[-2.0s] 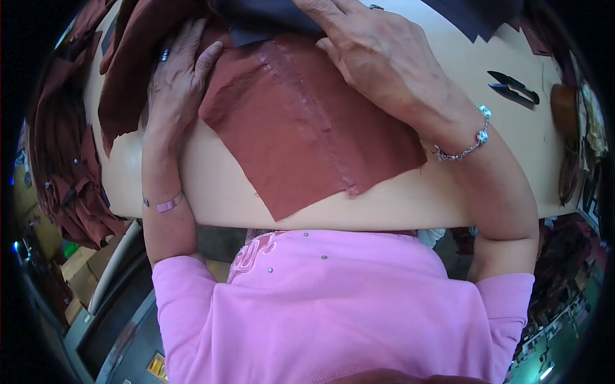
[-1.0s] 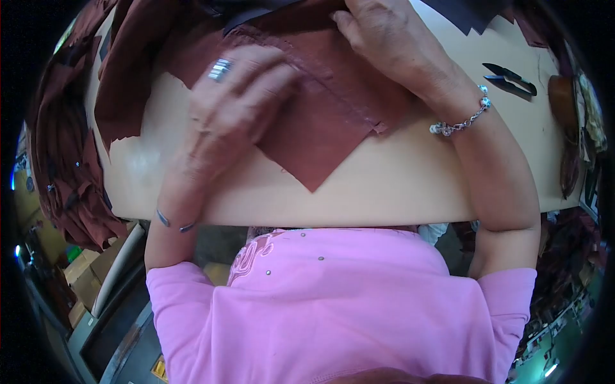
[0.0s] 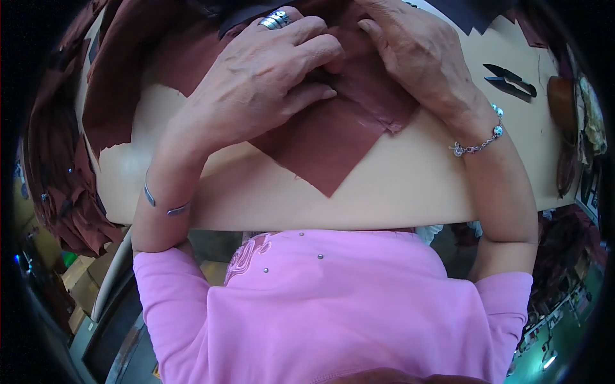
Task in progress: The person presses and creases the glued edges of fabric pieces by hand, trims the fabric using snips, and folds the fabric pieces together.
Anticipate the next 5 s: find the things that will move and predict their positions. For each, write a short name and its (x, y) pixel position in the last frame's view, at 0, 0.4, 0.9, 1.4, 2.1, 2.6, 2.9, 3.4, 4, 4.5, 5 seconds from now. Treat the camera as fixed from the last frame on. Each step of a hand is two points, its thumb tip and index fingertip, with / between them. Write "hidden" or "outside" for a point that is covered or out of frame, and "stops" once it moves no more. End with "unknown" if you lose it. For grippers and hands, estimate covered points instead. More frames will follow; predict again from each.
rust-brown fabric garment piece with navy lining: (322, 79) (328, 78) (323, 77) (329, 79) (326, 75) (323, 74) (319, 74) (317, 73) (314, 72) stops
left hand: (324, 94)/(327, 70) (323, 93)/(324, 69) (324, 91)/(313, 67) (326, 95)/(319, 69) (325, 90)/(315, 64) (327, 90)/(315, 62) (327, 90)/(308, 61) (327, 92)/(314, 62) (319, 93)/(310, 55) (323, 94)/(305, 62) (325, 95)/(316, 59)

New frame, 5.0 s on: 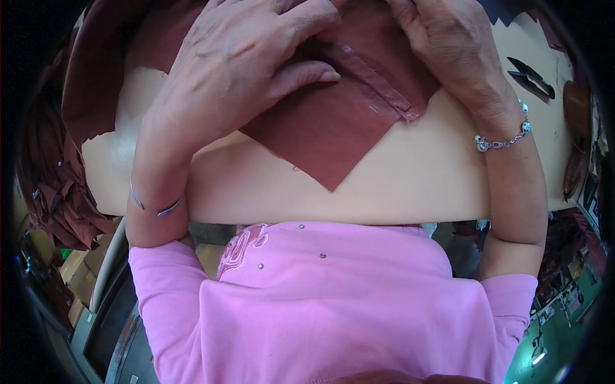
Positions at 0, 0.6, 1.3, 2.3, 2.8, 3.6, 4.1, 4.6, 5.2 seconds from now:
rust-brown fabric garment piece with navy lining: (319, 50) (314, 48) (313, 50) (326, 78) (333, 78) (327, 92) (326, 106) (318, 73) (328, 86)
left hand: (334, 72)/(325, 29) (319, 72)/(301, 36) (311, 70)/(291, 36) (320, 62)/(327, 43) (321, 67)/(347, 54) (308, 71)/(348, 72) (313, 80)/(369, 81) (312, 54)/(322, 43) (310, 65)/(321, 52)

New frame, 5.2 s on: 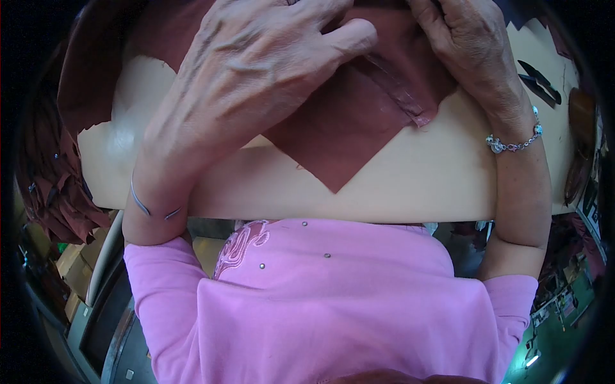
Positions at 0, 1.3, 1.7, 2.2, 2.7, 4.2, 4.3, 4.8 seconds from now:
rust-brown fabric garment piece with navy lining: (338, 77) (350, 79) (346, 78) (316, 61) (318, 64) (335, 61) (326, 68) (325, 76)
left hand: (321, 54)/(333, 41) (332, 49)/(341, 40) (301, 51)/(312, 39) (274, 42)/(290, 29) (282, 21)/(302, 18) (282, 33)/(304, 7) (275, 47)/(294, 17) (285, 58)/(329, 35)
right hand: outside outside outside outside outside (434, 16)/outside (431, 20)/outside (441, 17)/outside

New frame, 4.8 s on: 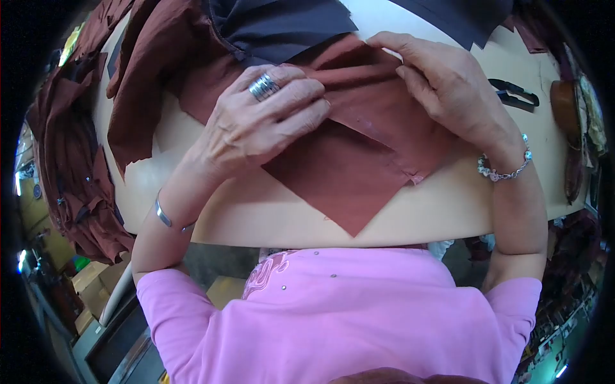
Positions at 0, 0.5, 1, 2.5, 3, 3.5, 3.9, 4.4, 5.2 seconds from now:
rust-brown fabric garment piece with navy lining: (322, 132) (313, 116) (306, 109) (288, 100) (278, 102) (275, 103) (271, 98) (264, 83) (266, 79)
left hand: (293, 121)/(322, 101) (293, 88)/(308, 83) (273, 90)/(294, 75) (254, 85)/(267, 71) (256, 90)/(271, 71) (263, 88)/(266, 73) (258, 40)/(274, 23) (232, 67)/(246, 49) (172, 34)/(180, 10)
right hand: (406, 66)/(372, 37) (408, 60)/(378, 31) (412, 61)/(387, 32) (413, 62)/(389, 37) (414, 57)/(382, 31) (414, 62)/(385, 34) (419, 64)/(390, 34) (429, 54)/(400, 24) (424, 53)/(397, 25)

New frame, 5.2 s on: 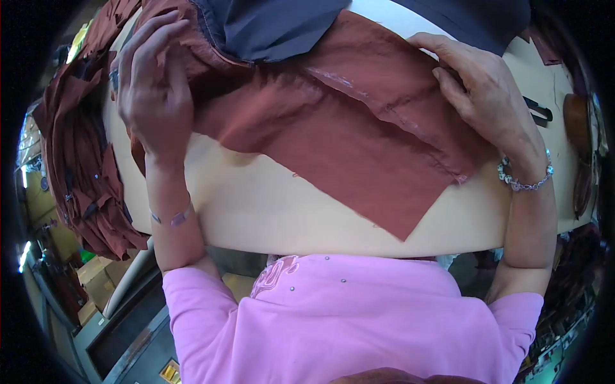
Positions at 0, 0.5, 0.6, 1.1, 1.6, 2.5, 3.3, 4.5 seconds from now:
rust-brown fabric garment piece with navy lining: (279, 91) (293, 99) (293, 100) (301, 112) (314, 120) (303, 113) (289, 130) (316, 139)
left hand: (180, 41)/(187, 17) (274, 85)/(300, 63) (275, 86)/(298, 67) (283, 98)/(294, 87) (284, 109)/(306, 94) (278, 100)/(292, 82) (261, 115)/(243, 110) (290, 123)/(290, 116)
right hand: (441, 66)/(414, 36) (446, 68)/(417, 36) (442, 68)/(414, 37) (441, 66)/(411, 38) (443, 67)/(413, 39) (431, 64)/(413, 40) (420, 68)/(400, 49) (399, 65)/(361, 26)

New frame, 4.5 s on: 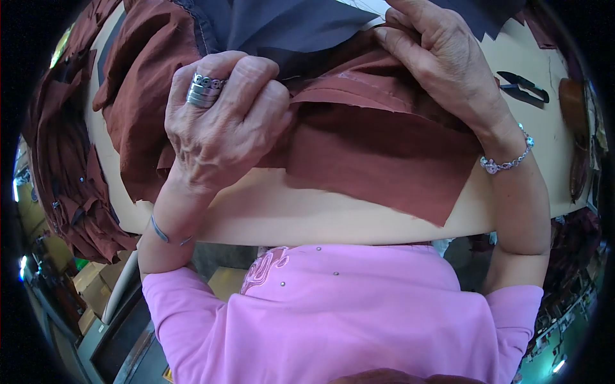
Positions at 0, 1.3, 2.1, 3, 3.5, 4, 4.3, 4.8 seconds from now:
rust-brown fabric garment piece with navy lining: (300, 115) (288, 119) (286, 120) (286, 120) (278, 117) (269, 111) (280, 119) (281, 115)
black thread snips: (525, 89) (529, 65) (381, 15) (362, 24) (383, 62) (522, 58) (492, 37) hidden
left hand: (271, 101)/(271, 92) (266, 102)/(259, 63) (274, 104)/(251, 69) (269, 101)/(252, 68) (259, 104)/(254, 66) (254, 107)/(236, 66) (266, 108)/(258, 45) (254, 99)/(248, 34)
right hand: (390, 34)/outside (551, 89)/(544, 42) (415, 45)/outside (361, 48)/outside (376, 92)/(367, 43) (515, 60)/(520, 30) (461, 21)/outside (456, 59)/(438, 25)

